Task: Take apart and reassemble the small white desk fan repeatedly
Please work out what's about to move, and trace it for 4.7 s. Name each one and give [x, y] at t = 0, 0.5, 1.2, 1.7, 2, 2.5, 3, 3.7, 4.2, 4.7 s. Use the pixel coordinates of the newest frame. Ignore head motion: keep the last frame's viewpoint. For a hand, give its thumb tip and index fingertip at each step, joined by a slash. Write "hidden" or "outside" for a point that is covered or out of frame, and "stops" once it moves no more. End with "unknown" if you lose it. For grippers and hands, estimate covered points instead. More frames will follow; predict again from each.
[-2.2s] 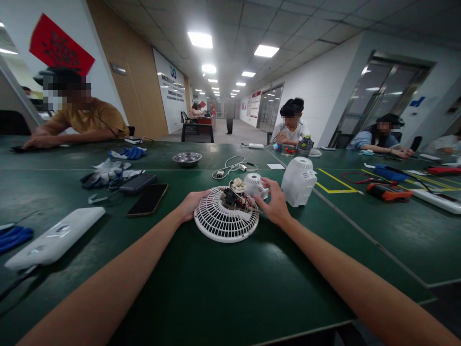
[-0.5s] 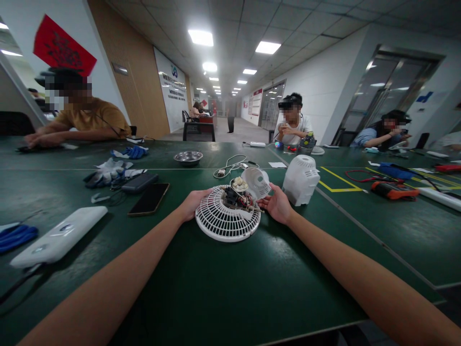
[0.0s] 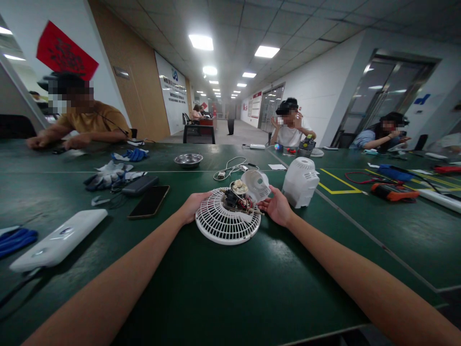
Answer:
white round fan grille with motor: [228, 216] [228, 217] [228, 217] [228, 217] [228, 217] [227, 221] [227, 221] [229, 232] stops
small white vented motor cover: [256, 185] [257, 185] [256, 185] [256, 185] [257, 183] [237, 190] [239, 193] stops
left hand: [213, 194]/[217, 195] [213, 194]/[217, 195] [214, 194]/[217, 195] [213, 194]/[217, 195] [214, 194]/[218, 195] [214, 194]/[218, 195] [214, 194]/[218, 195] [231, 210]/[231, 195] stops
right hand: [269, 187]/[260, 191] [269, 187]/[261, 191] [270, 187]/[260, 191] [270, 187]/[261, 191] [269, 188]/[268, 182] [246, 208]/[254, 183] [248, 210]/[252, 185] [248, 214]/[252, 185] [247, 212]/[248, 183] [247, 211]/[248, 182]

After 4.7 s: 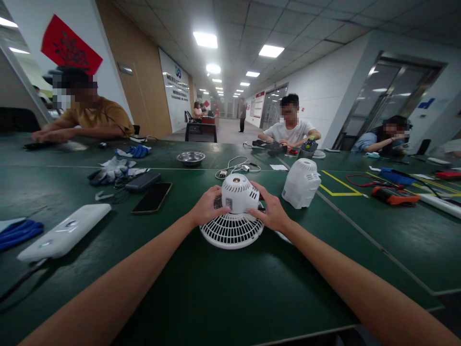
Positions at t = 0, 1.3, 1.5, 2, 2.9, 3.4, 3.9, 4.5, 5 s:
white round fan grille with motor: [231, 227] [231, 227] [231, 227] [231, 227] [231, 227] [231, 227] [236, 216] [239, 196] [238, 200]
small white vented motor cover: [240, 194] [243, 199] [244, 198] [243, 199] [244, 199] [248, 200] [249, 194] [259, 192] [267, 190]
left hand: [232, 207]/[234, 194] [234, 216]/[235, 197] [234, 212]/[235, 196] [241, 224]/[234, 175] [241, 222]/[239, 181] [242, 214]/[239, 179] [215, 188]/[219, 192] [220, 191]/[222, 191] [224, 195]/[222, 194]
right hand: [249, 209]/[251, 181] [250, 213]/[251, 186] [250, 212]/[253, 186] [253, 218]/[252, 182] [257, 220]/[251, 186] [251, 217]/[255, 181] [254, 213]/[261, 179] [259, 194]/[246, 199] [259, 196]/[254, 190]

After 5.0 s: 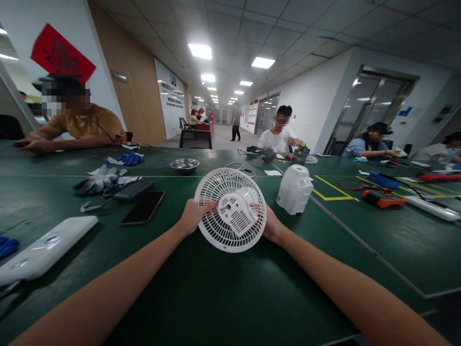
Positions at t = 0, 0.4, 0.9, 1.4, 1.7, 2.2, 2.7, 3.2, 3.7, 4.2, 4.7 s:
right hand: [253, 203]/[248, 197] [267, 205]/[274, 186] [290, 187]/[301, 177] [286, 191]/[303, 182] [288, 189]/[302, 182] [287, 189]/[298, 183] [291, 188]/[302, 182] [293, 188]/[306, 186] [292, 187]/[305, 188] [292, 187]/[304, 188] [286, 194]/[305, 184]

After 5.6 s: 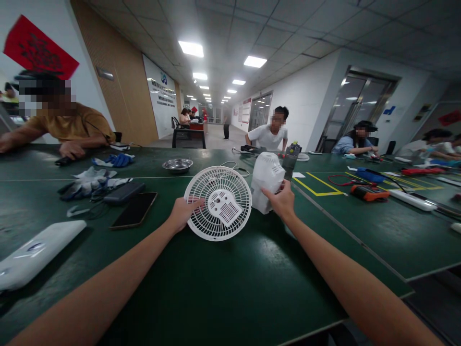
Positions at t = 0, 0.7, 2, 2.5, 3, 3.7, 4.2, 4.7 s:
white round fan grille with motor: [218, 203] [218, 202] [218, 203] [218, 202] [218, 203] [219, 204] [228, 200] [219, 222]
large white plastic fan housing: [267, 182] [286, 179] [286, 185] stops
left hand: [205, 199]/[203, 199] [204, 200]/[202, 199] [204, 200]/[203, 199] [204, 200]/[202, 199] [204, 200]/[203, 199] [204, 198]/[203, 198] [187, 186]/[203, 199] [206, 200]/[211, 200]
right hand: [264, 189]/[279, 179] [287, 184]/[301, 175] [254, 201]/[261, 189] [254, 205]/[263, 196] [251, 202]/[251, 201] [239, 202]/[229, 207] [246, 198]/[247, 191] [235, 218]/[236, 199]

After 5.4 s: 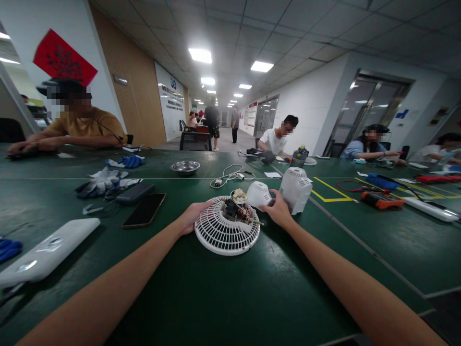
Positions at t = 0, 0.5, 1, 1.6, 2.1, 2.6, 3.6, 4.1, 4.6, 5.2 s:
white round fan grille with motor: [228, 225] [227, 226] [227, 229] [227, 240] [227, 240] [227, 240] [227, 240] [227, 240] [234, 225] [230, 218]
small white vented motor cover: [259, 195] [249, 191] [238, 202] [239, 209] [239, 209] [239, 209] [238, 207] [238, 207] [244, 203] [249, 196]
left hand: [214, 203]/[217, 204] [214, 203]/[217, 204] [215, 201]/[215, 198] [232, 221]/[230, 205] [232, 225]/[231, 204] [231, 225]/[232, 203] [233, 228]/[233, 188] [234, 229]/[235, 191] [217, 201]/[216, 194] [203, 193]/[207, 205]
right hand: [261, 205]/[269, 192] [261, 196]/[261, 189] [246, 218]/[250, 190] [247, 221]/[248, 189] [244, 222]/[247, 187] [244, 223]/[247, 187] [249, 229]/[246, 191] [248, 230]/[244, 194] [265, 212]/[257, 188] [251, 214]/[260, 186]

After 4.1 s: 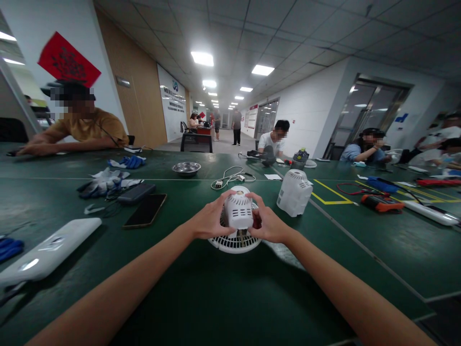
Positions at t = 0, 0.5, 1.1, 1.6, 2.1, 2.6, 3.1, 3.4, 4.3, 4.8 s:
white round fan grille with motor: [234, 237] [235, 226] [231, 219] [232, 215] [232, 214] [225, 211] stops
small white vented motor cover: [239, 209] [245, 204] [250, 197] [259, 196] [266, 195] [269, 203] [269, 203] [269, 203] hidden hidden
large white plastic fan housing: [294, 192] [294, 192] [294, 192] [294, 192] [294, 192] [295, 191] [293, 189] [300, 178] [293, 187] [295, 189]
left hand: [235, 230]/[236, 192] [218, 203]/[217, 195] [204, 194]/[208, 206] [217, 200]/[215, 203] [216, 202]/[214, 204] [212, 202]/[210, 205] stops
right hand: [249, 231]/[245, 195] [265, 213]/[258, 190] [252, 215]/[261, 188] [253, 205]/[243, 210] [265, 203]/[272, 187] [285, 194]/[294, 180] [285, 200]/[304, 190] [288, 189]/[311, 184] [291, 194]/[309, 184] [297, 187]/[312, 180]

